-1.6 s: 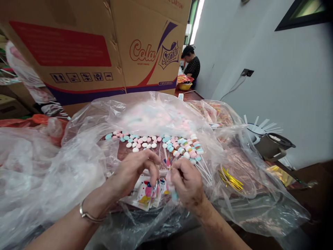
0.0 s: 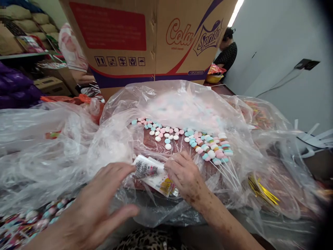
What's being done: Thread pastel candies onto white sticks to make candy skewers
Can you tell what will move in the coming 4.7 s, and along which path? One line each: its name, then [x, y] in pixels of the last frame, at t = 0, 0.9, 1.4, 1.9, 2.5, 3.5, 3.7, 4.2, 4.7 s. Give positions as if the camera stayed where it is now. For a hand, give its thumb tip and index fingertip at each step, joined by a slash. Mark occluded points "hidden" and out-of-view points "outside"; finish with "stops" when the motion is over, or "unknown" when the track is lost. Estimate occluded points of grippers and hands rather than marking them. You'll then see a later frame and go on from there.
printed clear candy wrapper: [155, 174] [178, 179] [177, 177] [180, 174] [183, 175] [173, 172] [174, 173] stops
left hand: [131, 204]/[133, 175] [174, 176]/[166, 188] [175, 172]/[166, 184] [180, 170]/[172, 181] [174, 170]/[170, 179] [167, 168]/[164, 176] [169, 172]/[166, 177] [169, 174]/[166, 178] [170, 175]/[164, 175]
right hand: [169, 164]/[164, 172] [188, 168]/[196, 184] [189, 167]/[193, 180] [189, 166]/[191, 175] [229, 157]/[226, 159] [240, 176]/[233, 174] [237, 177]/[230, 175] [236, 179]/[229, 177] [239, 179]/[232, 178]

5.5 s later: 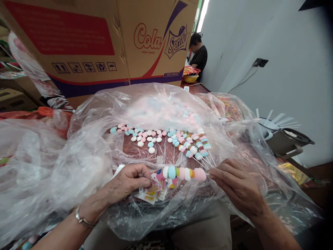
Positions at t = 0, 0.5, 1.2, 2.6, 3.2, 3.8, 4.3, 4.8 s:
printed clear candy wrapper: [156, 178] [158, 188] [159, 189] [155, 196] [156, 196] [158, 196] [168, 193] [165, 200]
pastel candy skewer with pink base: [184, 174] [182, 184] [177, 184] [165, 193] [166, 194] [160, 195] [165, 193] [161, 204]
left hand: [152, 183]/[147, 183] [155, 192]/[150, 191] [157, 201]/[159, 198] [157, 217]/[165, 199] unknown
right hand: [214, 175]/[207, 175] [211, 179]/[203, 180] [204, 179]/[199, 181] [190, 184]/[186, 187] [192, 186]/[190, 192] [182, 189]/[182, 195] [183, 180]/[182, 182] [177, 182]/[175, 188]

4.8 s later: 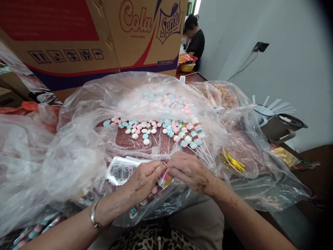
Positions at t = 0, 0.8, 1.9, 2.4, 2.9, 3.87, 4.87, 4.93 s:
printed clear candy wrapper: [157, 186] [149, 190] [147, 199] [162, 175] [164, 176] [169, 180] [164, 187] [163, 187]
pastel candy skewer with pink base: [153, 190] [148, 192] [146, 200] [159, 179] [160, 182] [162, 189] [160, 194] [159, 193]
left hand: [168, 164]/[161, 179] [168, 168]/[159, 175] [172, 189]/[162, 199] [164, 174]/[161, 183] [166, 175]/[161, 184] [173, 182]/[164, 191] stops
right hand: [168, 169]/[167, 176] [163, 172]/[163, 161] [171, 186]/[169, 185] [226, 150]/[222, 155] [236, 157]/[229, 153] [236, 160]/[232, 157] [244, 152]/[239, 155] [249, 151]/[243, 153]

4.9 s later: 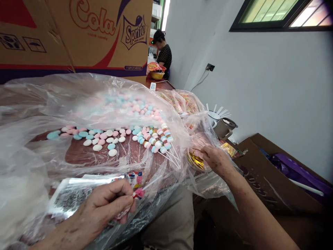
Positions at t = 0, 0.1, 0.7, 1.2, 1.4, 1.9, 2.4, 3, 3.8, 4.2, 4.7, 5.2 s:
printed clear candy wrapper: [129, 204] [127, 205] [124, 202] [114, 205] [107, 215] [112, 215] [126, 181] [114, 150] hidden hidden hidden hidden
pastel candy skewer with pink base: [123, 214] [122, 213] [123, 205] [113, 207] [105, 216] [111, 216] [125, 184] [114, 146] hidden hidden hidden hidden
gold twist tie: [198, 149] [201, 146] [134, 179] hidden hidden hidden [132, 157] [112, 172] hidden hidden hidden hidden
printed clear candy wrapper: hidden hidden hidden hidden hidden hidden [67, 201] [67, 201] [96, 196] [66, 214] [97, 200] [109, 196]
left hand: [137, 196]/[129, 210] [137, 195]/[130, 208] [137, 178]/[131, 183] [129, 189]/[131, 192] [124, 205]/[131, 207] [130, 202]/[131, 206] [127, 155]/[132, 162] [120, 157]/[118, 152] unknown
right hand: [203, 151]/[200, 153] [206, 149]/[202, 152] [139, 180]/[138, 189] [131, 192]/[128, 189] [131, 200]/[131, 200] [129, 199]/[136, 202] [136, 156]/[134, 163] [117, 171]/[118, 182] [125, 173]/[121, 178] [108, 178]/[108, 178] [123, 181]/[118, 185] [128, 173]/[133, 187]

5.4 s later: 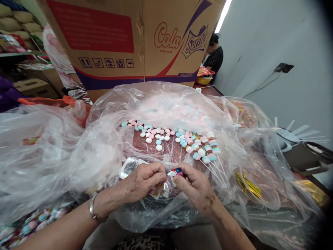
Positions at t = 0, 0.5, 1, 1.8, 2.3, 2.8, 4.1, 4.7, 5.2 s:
printed clear candy wrapper: [165, 182] [167, 178] [172, 177] [161, 170] [163, 175] [163, 181] [159, 180] [158, 180] [165, 182]
pastel candy skewer with white base: hidden hidden hidden [192, 167] [187, 177] [180, 180] [170, 179] [165, 181] [170, 179]
left hand: [167, 174]/[162, 183] [166, 173]/[159, 185] [165, 172]/[160, 186] [156, 167]/[161, 171] [157, 168]/[155, 177] [163, 188]/[165, 190] [164, 202]/[162, 177] [152, 179]/[158, 176] [164, 179]/[166, 181]
right hand: [175, 175]/[175, 181] [180, 171]/[184, 188] [190, 171]/[187, 181] [226, 175]/[217, 175] [223, 183]/[215, 180] [213, 179]/[206, 179] [198, 181]/[192, 183] [191, 186]/[191, 200] [187, 182]/[181, 189]

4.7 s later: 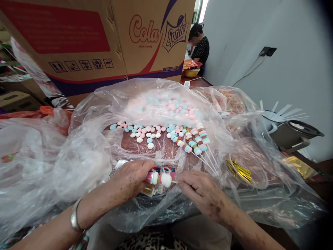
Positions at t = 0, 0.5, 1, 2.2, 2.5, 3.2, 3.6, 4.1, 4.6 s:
printed clear candy wrapper: [150, 178] [157, 179] [155, 173] [151, 173] [150, 174] [151, 174] [151, 177] [159, 178] [158, 183]
pastel candy skewer with white base: [155, 178] [160, 176] [157, 173] [155, 174] [152, 174] [153, 173] [152, 177] [152, 181] [153, 187]
left hand: [144, 178]/[150, 175] [156, 176]/[158, 178] [151, 183]/[158, 172] [143, 174]/[145, 174] [147, 179]/[148, 175] [145, 175]/[148, 173] [150, 180]/[152, 175] [162, 179]/[156, 188] [160, 168]/[152, 184]
right hand: [181, 179]/[182, 193] [177, 176]/[172, 183] [180, 174]/[175, 180] [179, 175]/[174, 184] [173, 174]/[172, 181] [176, 170]/[177, 180] [174, 173]/[176, 186] [162, 175]/[169, 184] [168, 163]/[172, 176]

